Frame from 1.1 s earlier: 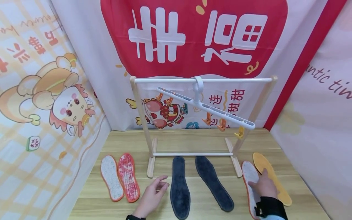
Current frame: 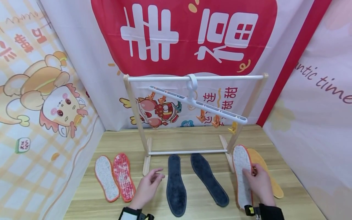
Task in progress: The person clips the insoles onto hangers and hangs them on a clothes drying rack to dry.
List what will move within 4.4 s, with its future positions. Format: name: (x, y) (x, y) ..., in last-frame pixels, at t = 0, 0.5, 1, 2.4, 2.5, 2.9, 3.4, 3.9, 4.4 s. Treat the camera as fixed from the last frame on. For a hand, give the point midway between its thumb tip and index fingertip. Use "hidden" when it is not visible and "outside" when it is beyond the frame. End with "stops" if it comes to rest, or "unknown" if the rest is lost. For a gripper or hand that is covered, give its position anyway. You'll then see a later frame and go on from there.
gray insole with orange edge: (243, 177) (237, 177) (240, 177) (242, 168) (241, 168) (238, 166) (237, 164) (237, 161) (239, 160)
left hand: (161, 171) (181, 161) (213, 144) (233, 122) (232, 121) (234, 121) (237, 123) (239, 124) (241, 126)
right hand: (244, 167) (236, 168) (239, 169) (243, 161) (242, 161) (239, 158) (237, 158) (239, 155) (241, 153)

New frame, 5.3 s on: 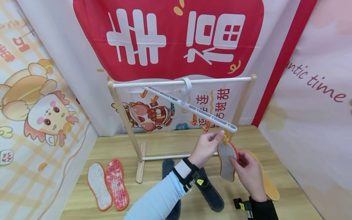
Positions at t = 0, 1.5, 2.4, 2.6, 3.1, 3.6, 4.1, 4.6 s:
gray insole with orange edge: (228, 159) (214, 156) stops
yellow insole: (265, 178) (265, 178) (265, 178) (265, 178) (265, 178) (265, 178) (253, 173) (252, 172)
left hand: (221, 131) (200, 136) (164, 176) (158, 181) (150, 194) (151, 195) (148, 196) (146, 198)
right hand: (228, 154) (227, 157) (248, 182) (255, 183) (261, 170) (255, 158) (247, 157) (246, 158)

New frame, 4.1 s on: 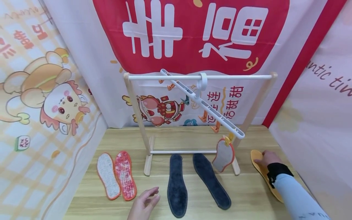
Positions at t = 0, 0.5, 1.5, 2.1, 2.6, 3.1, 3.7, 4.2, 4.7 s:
yellow insole: (266, 174) (264, 173) (268, 179) (262, 180) (260, 191) (241, 193) (225, 189) (217, 188) (219, 184)
left hand: (156, 190) (155, 193) (153, 188) (155, 186) (163, 175) (174, 166) (198, 137) (214, 124) (220, 127)
right hand: (256, 158) (255, 159) (264, 155) (269, 158) (263, 170) (242, 179) (222, 177) (211, 174) (211, 169)

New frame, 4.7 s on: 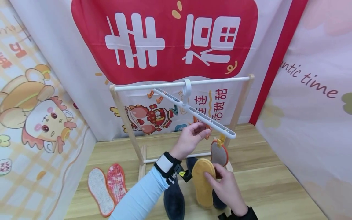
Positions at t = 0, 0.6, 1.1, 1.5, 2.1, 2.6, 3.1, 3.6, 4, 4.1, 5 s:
yellow insole: (204, 182) (210, 168) (211, 163) (211, 161) (213, 160) (215, 159) (217, 156) (219, 154) (212, 150) (211, 149) (213, 142)
white hanger with clips: (186, 106) (185, 112) (187, 112) (188, 111) (190, 111) (193, 111) (197, 107) (195, 105) stops
left hand: (207, 128) (212, 128) (215, 127) (217, 127) (219, 128) (220, 128) (216, 129) (207, 136) (191, 148) (187, 150) (163, 175)
right hand: (202, 170) (212, 156) (213, 151) (213, 150) (215, 149) (216, 147) (219, 146) (221, 146) (217, 146) (216, 147) (209, 171)

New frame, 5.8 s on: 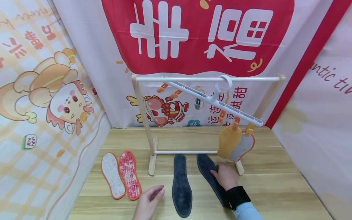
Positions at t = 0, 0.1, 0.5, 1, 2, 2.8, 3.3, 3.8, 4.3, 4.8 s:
dark navy insole: (213, 178) (213, 178) (210, 178) (212, 182) (218, 185) (216, 171) (215, 169) (216, 167) (218, 164) (223, 160)
left hand: (161, 187) (161, 189) (157, 193) (158, 193) (155, 189) (157, 179) (169, 156) (193, 131) (213, 116) (222, 116)
right hand: (211, 170) (210, 169) (207, 168) (207, 170) (213, 173) (218, 162) (217, 161) (217, 159) (219, 157) (222, 154)

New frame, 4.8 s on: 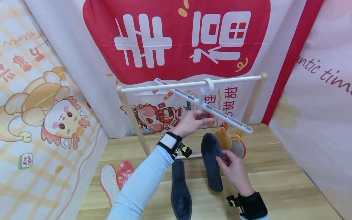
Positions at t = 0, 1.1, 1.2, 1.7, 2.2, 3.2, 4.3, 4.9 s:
dark navy insole: (212, 162) (215, 157) (214, 157) (215, 155) (214, 151) (208, 142) stops
left hand: (210, 118) (214, 117) (215, 117) (216, 118) (216, 117) (211, 116) (168, 145) (146, 177)
right hand: (215, 156) (218, 152) (218, 152) (219, 150) (219, 149) (218, 156) (209, 178) (197, 183)

